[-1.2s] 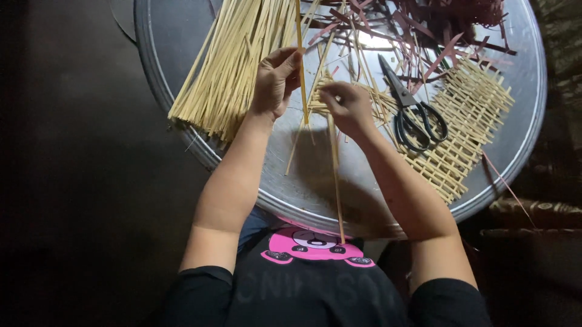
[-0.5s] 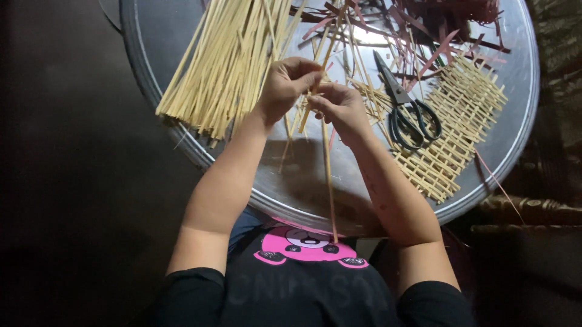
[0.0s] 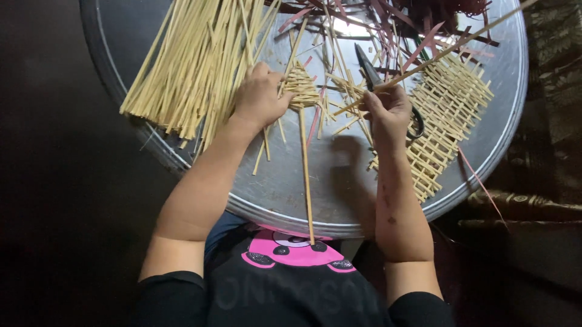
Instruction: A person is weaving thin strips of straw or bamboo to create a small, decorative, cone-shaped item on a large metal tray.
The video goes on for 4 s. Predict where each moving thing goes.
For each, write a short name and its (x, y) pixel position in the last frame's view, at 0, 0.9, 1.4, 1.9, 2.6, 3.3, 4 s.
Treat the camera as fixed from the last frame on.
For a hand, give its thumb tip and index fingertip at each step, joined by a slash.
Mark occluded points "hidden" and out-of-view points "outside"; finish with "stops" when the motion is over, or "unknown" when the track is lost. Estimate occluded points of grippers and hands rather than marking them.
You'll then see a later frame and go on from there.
woven straw cone with a long stem: (300, 89) (316, 80) (320, 77) (325, 76) (324, 78) (319, 78) (318, 82)
long yellow straw strip: (435, 58) (457, 64) (400, 80) (410, 93) (424, 108) (434, 100) (439, 100)
left hand: (292, 95)/(284, 81) (307, 101)/(299, 78) (310, 100)/(303, 75) (317, 98)/(307, 75) (317, 94)/(307, 74) (321, 99)/(307, 73) (315, 95)/(320, 87)
right hand: (366, 91)/(375, 87) (371, 84)/(374, 84) (355, 91)/(357, 90) (357, 94)/(360, 95) (354, 96)/(359, 100) (349, 98)/(355, 94) (347, 100)/(352, 96)

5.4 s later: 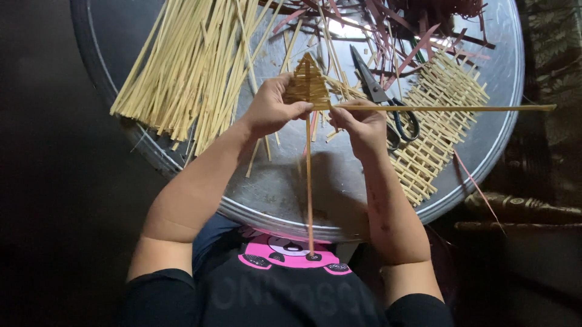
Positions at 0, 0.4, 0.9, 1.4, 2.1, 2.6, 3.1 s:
woven straw cone with a long stem: (307, 86) (308, 87) (301, 87) (298, 86) (294, 80) stops
long yellow straw strip: (435, 108) (453, 110) (416, 146) (368, 178) (321, 177) (332, 171) (330, 171)
left hand: (316, 101)/(316, 89) (319, 104)/(313, 94) (310, 104)/(305, 95) (305, 104)/(302, 97) (302, 93)/(297, 85) (305, 96)/(299, 84) (305, 96)/(298, 84)
right hand: (331, 109)/(333, 110) (331, 103)/(333, 101) (326, 104)/(324, 106) (325, 104)/(319, 107) (324, 110)/(321, 90) (317, 121)/(321, 94) (320, 123)/(325, 97)

